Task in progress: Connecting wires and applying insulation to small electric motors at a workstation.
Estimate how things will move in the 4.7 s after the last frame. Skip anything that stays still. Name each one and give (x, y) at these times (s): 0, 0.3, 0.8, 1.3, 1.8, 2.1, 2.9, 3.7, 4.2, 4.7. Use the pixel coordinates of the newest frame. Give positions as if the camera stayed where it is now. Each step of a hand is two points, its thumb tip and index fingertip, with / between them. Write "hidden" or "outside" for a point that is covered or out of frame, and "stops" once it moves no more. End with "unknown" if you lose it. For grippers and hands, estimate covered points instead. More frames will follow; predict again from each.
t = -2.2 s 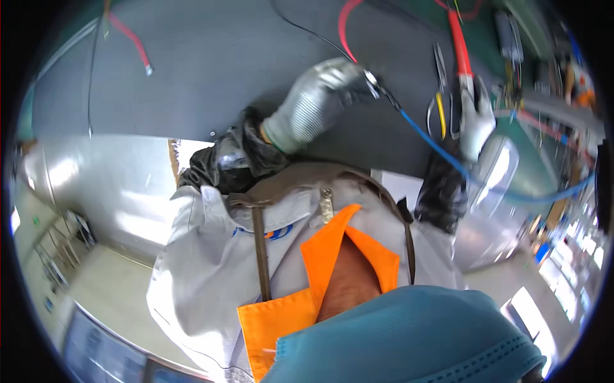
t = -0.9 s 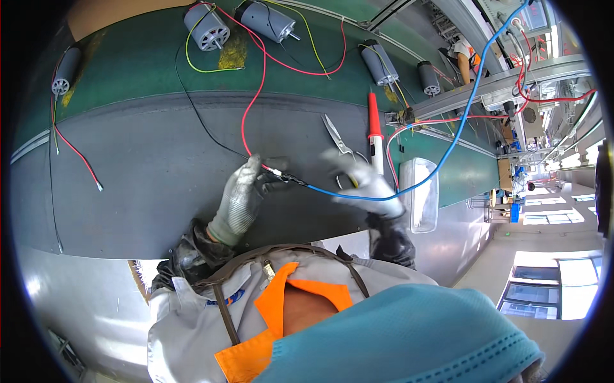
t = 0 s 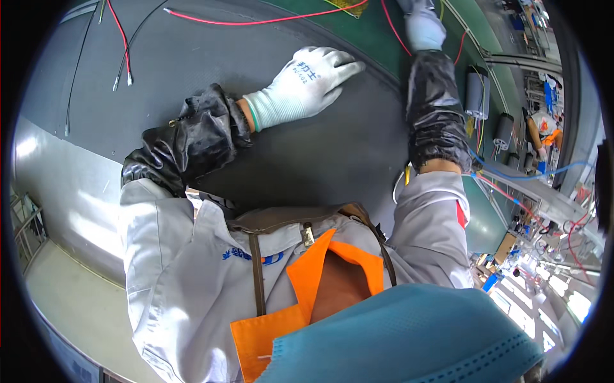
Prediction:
grey motor with lead wires: (414, 5) (428, 11) (346, 123) (290, 171) (272, 154) (268, 137) (309, 194) (282, 201) (292, 191) (299, 204)
white cable tie: hidden hidden hidden hidden hidden hidden (484, 211) (302, 154) (330, 128) (337, 141)
left hand: (335, 86)/(358, 64) (339, 70)/(357, 51) (340, 80)/(363, 36) (264, 132)/(261, 89) (266, 109)/(241, 113) (271, 80)/(239, 84) (313, 141)/(264, 153) (298, 138)/(286, 146) (312, 135)/(315, 134) (333, 149)/(341, 132)
right hand: (403, 16)/outside (426, 14)/(430, 7) (361, 147)/(353, 137) (368, 130)/(378, 84) (158, 261)/(156, 245) (415, 201)/(414, 188) (480, 216)/(485, 210) (310, 173)/(308, 163) (354, 146)/(359, 109) (357, 149)/(354, 138)

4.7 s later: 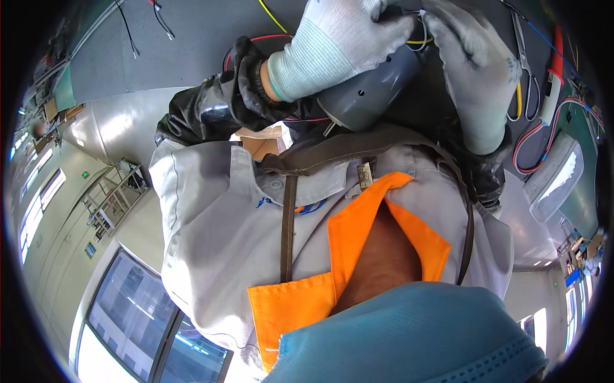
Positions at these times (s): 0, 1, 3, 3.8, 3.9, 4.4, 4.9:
yellow-handled scissors: (524, 69) (524, 69) (501, 90) (498, 80) stops
blue test cable with clip: (549, 43) (549, 43) (549, 43) (549, 43) (549, 43) (482, 104) (530, 184)
white cable tie: (422, 27) (430, 29) (440, 40) hidden hidden hidden hidden
left hand: (406, 17)/outside (412, 51)/(408, 38) (206, 114)/(247, 105) outside outside (347, 88)/(360, 91) (422, 3)/(430, 6)
right hand: (441, 23)/(434, 9) outside (491, 91)/(506, 66) (502, 46)/(496, 25) (552, 79)/(548, 63) (411, 85)/(403, 71) (477, 65)/(490, 20)

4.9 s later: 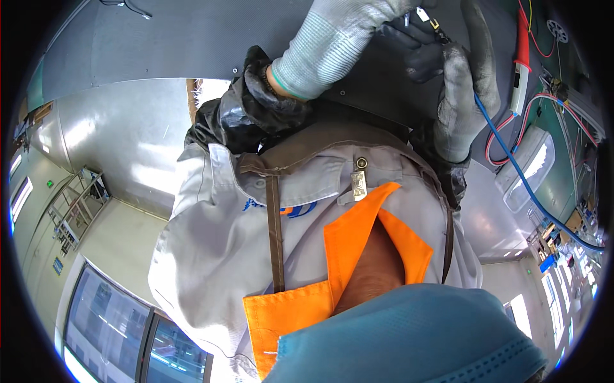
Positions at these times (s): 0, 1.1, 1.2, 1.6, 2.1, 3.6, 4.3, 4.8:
grey motor with lead wires: hidden hidden hidden hidden hidden hidden outside (342, 25)
red and white test probe: (521, 62) (509, 44) (476, 8) outside (517, 57) hidden (526, 73) (526, 73)
blue test cable with clip: (513, 163) (509, 125) (500, 116) (522, 133) (523, 123) (535, 46) stops
left hand: outside outside (371, 10)/outside outside outside outside outside (311, 1)/outside
right hand: (456, 53)/(469, 14) (505, 70)/(520, 58) (495, 53)/(504, 36) outside (517, 91)/(527, 80) unknown

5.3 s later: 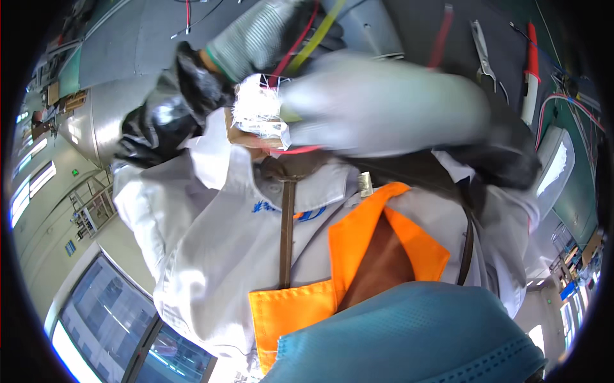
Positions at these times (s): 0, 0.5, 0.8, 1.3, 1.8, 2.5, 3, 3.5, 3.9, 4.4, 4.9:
grey motor with lead wires: (365, 27) (326, 25) (355, 35) (357, 45) (343, 47) (361, 55) (371, 64) (403, 54) (389, 67) (387, 74) (376, 64)
yellow-handled scissors: (485, 65) (485, 65) (485, 65) (485, 65) (485, 65) (485, 65) (485, 65) (485, 65) (485, 65) (485, 65) (474, 116)
white cable tie: hidden hidden hidden hidden (353, 24) (400, 10) (410, 24) (436, 32) (438, 10) (426, 27) (424, 31)
left hand: outside/(353, 15) outside outside outside/(344, 2) outside/(332, 15) (369, 9)/(372, 6) (392, 14)/(398, 4) (406, 27)/(417, 10) (400, 41)/(405, 27) (386, 52)/(403, 37) (425, 4)/(429, 3)
right hand: (306, 137)/(294, 126) (438, 104)/(427, 80) (571, 159)/(571, 157) (593, 172)/(598, 167) (380, 49)/(379, 30) (414, 5)/outside (414, 10)/(407, 3) (465, 25)/(462, 19) (461, 2)/outside outside (470, 150)/(487, 118)

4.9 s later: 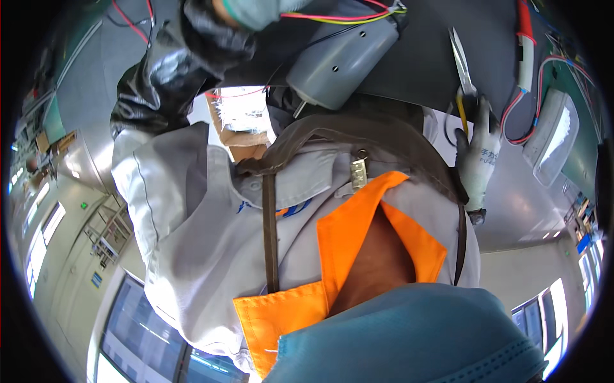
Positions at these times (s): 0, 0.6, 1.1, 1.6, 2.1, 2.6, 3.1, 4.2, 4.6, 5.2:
grey motor with lead wires: (343, 59) (332, 66) (338, 37) hidden hidden hidden hidden hidden hidden hidden
yellow-handled scissors: (466, 91) (443, 55) (467, 47) stops
red and white test probe: (526, 40) (526, 40) (526, 40) (526, 40) (526, 40) (526, 40) (526, 40) (526, 40) (526, 40) outside
blue test cable with clip: outside outside outside outside (519, 25) (507, 63) (509, 101) (494, 165) (494, 26) (508, 45)
white cable tie: (395, 9) (386, 7) (376, 5) hidden hidden hidden hidden hidden hidden hidden
left hand: outside outside (344, 73)/(345, 14) outside (269, 137)/(272, 132) outside outside outside outside outside
right hand: (466, 125)/(482, 92) (435, 81)/(444, 31) (376, 38)/(373, 36) (512, 17)/(512, 9) (516, 39)/(514, 37) (400, 43)/(390, 27) outside (397, 3)/outside (458, 18)/outside outside

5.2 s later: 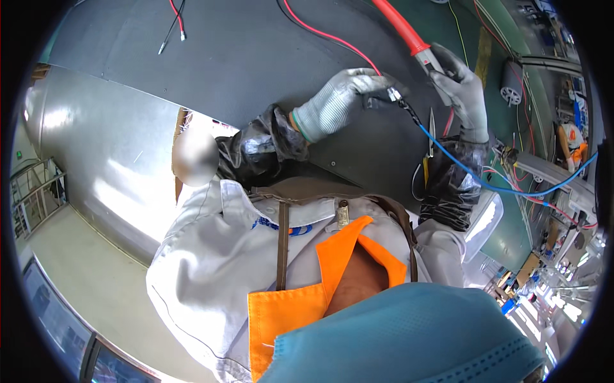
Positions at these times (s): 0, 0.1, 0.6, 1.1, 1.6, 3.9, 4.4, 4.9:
grey motor with lead wires: hidden outside outside outside outside (331, 75) (346, 115) (376, 129)
red and white test probe: (414, 43) (416, 44) (476, 134) (492, 121) (473, 157) stops
blue test cable with clip: (475, 177) (478, 182) (486, 198) (395, 2) (451, 156) hidden hidden hidden
left hand: (377, 85)/(393, 86) (377, 85)/(394, 85) (367, 77)/(387, 91) (259, 30)/(259, 31) (238, 27)/(233, 30) (335, 26)/(325, 29) (361, 63)/(345, 60) (378, 68)/(331, 85)
right hand: (434, 73)/(434, 48) (433, 68)/(432, 49) (469, 161)/(486, 145) (470, 110)/(468, 89) (398, 132)/(383, 124) (252, 192)/(241, 173) (501, 202)/(502, 202) (514, 210)/(511, 207)

